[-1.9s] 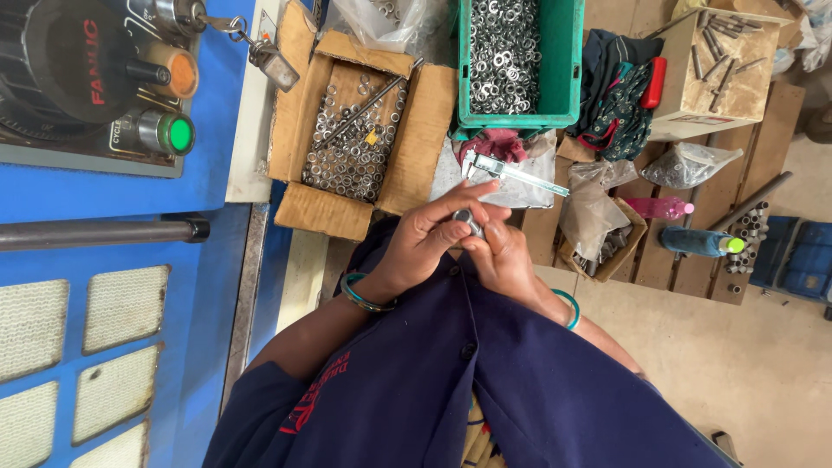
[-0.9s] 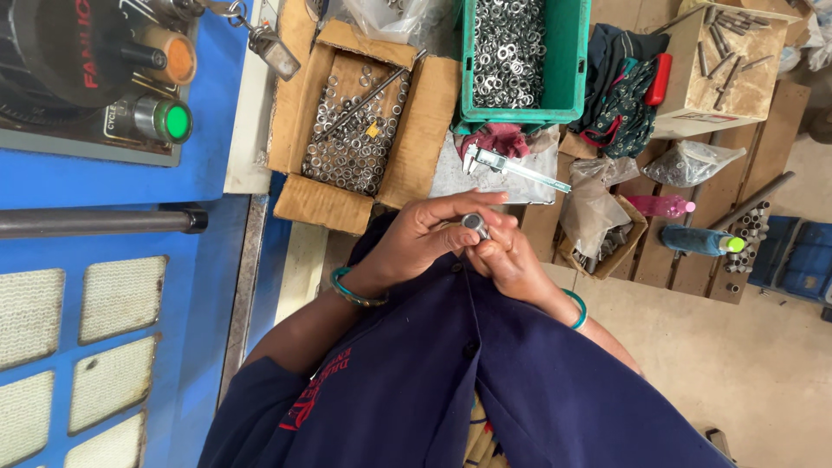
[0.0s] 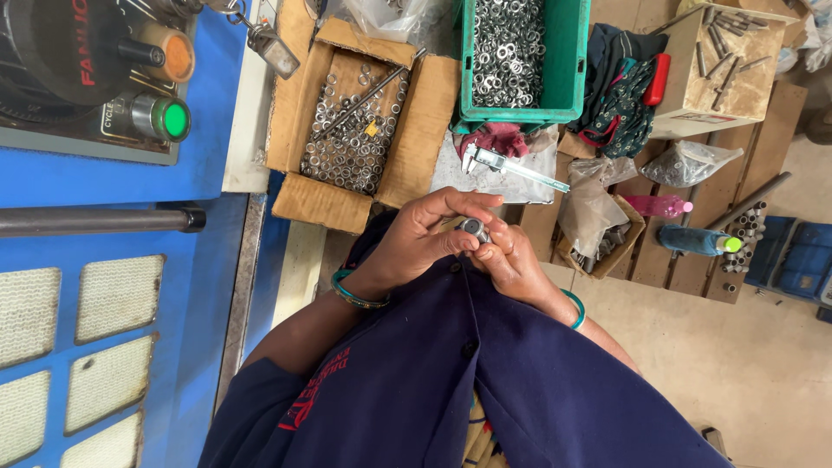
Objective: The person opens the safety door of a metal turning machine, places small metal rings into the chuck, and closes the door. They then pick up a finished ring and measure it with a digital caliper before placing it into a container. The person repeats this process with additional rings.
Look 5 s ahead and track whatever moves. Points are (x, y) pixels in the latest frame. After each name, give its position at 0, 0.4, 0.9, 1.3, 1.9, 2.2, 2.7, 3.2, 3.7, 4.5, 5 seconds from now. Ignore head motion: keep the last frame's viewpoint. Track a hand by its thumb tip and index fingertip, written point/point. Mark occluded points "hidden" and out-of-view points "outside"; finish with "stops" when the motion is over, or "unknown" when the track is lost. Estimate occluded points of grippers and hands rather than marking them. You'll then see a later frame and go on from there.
small metal ring: (472, 226) (462, 219) (461, 197) (462, 193) (475, 222) (473, 222) (477, 222) (481, 210) (478, 218) (459, 216) (405, 173)
short steel gauge pin: (480, 234) (475, 229) (475, 211) (478, 209) (481, 231) (481, 231) (484, 230) (486, 217) (482, 224) (466, 223) (446, 190)
left hand: (471, 239)/(485, 219) (464, 237)/(477, 213) (456, 197)/(469, 170) (455, 203)/(471, 181) (468, 229)/(495, 208) (469, 232)/(494, 218) (473, 240)/(488, 217) (473, 219)/(502, 200) (477, 236)/(495, 210) (464, 232)/(480, 216) (407, 185)/(413, 164)
right hand: (483, 249)/(470, 242) (472, 244)/(469, 226) (471, 224)/(479, 207) (472, 220)/(478, 209) (501, 234)/(480, 257) (504, 239)/(479, 259) (484, 242)/(471, 233) (490, 226)/(471, 223) (492, 232)/(466, 212) (481, 233)/(454, 228) (439, 194)/(446, 197)

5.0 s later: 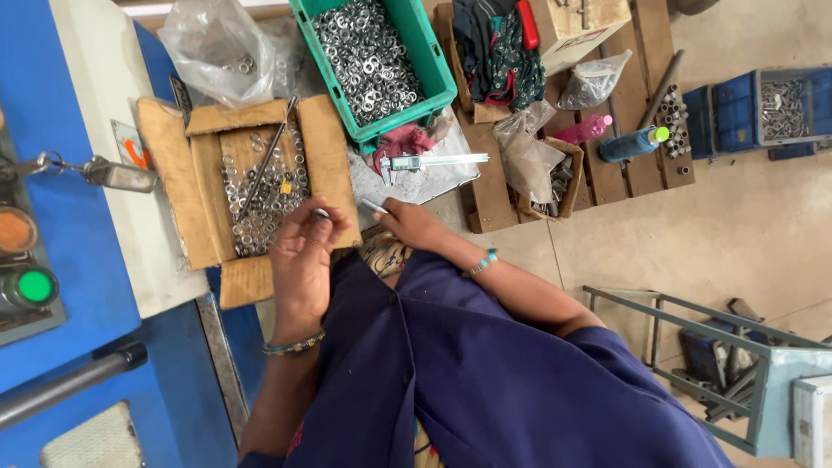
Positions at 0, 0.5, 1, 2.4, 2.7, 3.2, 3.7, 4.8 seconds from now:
small metal ring: (320, 213) (327, 249) (318, 242) (335, 236) (341, 243) (359, 205) (382, 180) (362, 154)
short steel gauge pin: (376, 208) (366, 198) hidden (372, 183) stops
digital caliper: (429, 161) (429, 161) (429, 161) (429, 161) (429, 161) (429, 161) (432, 157) (436, 182)
left hand: (327, 223)/(323, 202) (330, 256)/(331, 250) (324, 247)/(318, 247) (333, 253)/(331, 238) (341, 248)/(336, 240) (359, 209)/(354, 207) (383, 188)/(382, 185) (354, 161)/(357, 159)
right hand: (371, 215)/(381, 214) (368, 196)/(368, 186) (351, 223)/(338, 211) (336, 236)/(333, 227) (347, 230)/(343, 233) (373, 195)/(371, 202) (440, 162)/(431, 151) (442, 196)/(451, 194)

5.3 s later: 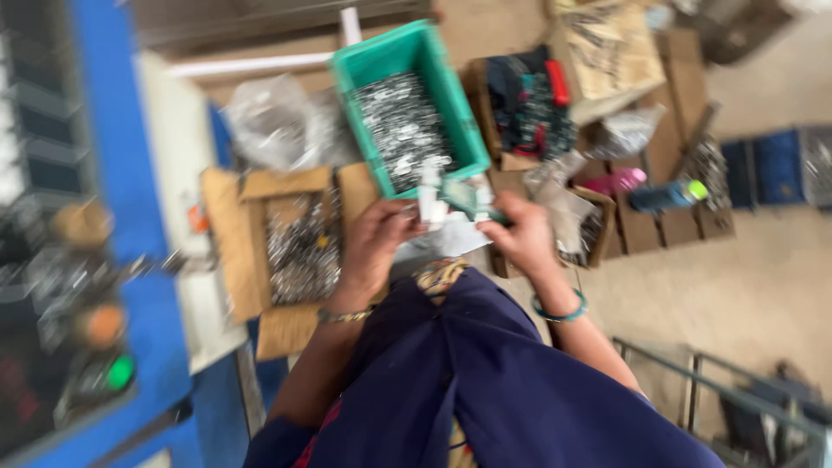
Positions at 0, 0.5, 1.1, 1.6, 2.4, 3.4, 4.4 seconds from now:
small metal ring: (405, 219) (416, 218) (414, 227) (407, 232) (438, 221) (425, 225) (429, 224)
digital caliper: (471, 203) (473, 182) (455, 197) (447, 197) (485, 186) (476, 194) (481, 197)
left hand: (400, 218)/(407, 210) (406, 224)/(412, 216) (403, 233)/(406, 233) (404, 242)/(401, 236) (435, 230)/(433, 226) (422, 236)/(418, 230) (422, 233)/(419, 231)
right hand: (473, 226)/(496, 216) (482, 207)/(515, 206) (465, 217)/(497, 208) (461, 217)/(486, 204) (498, 211)/(524, 197) (484, 219)/(522, 209) (482, 219)/(529, 217)

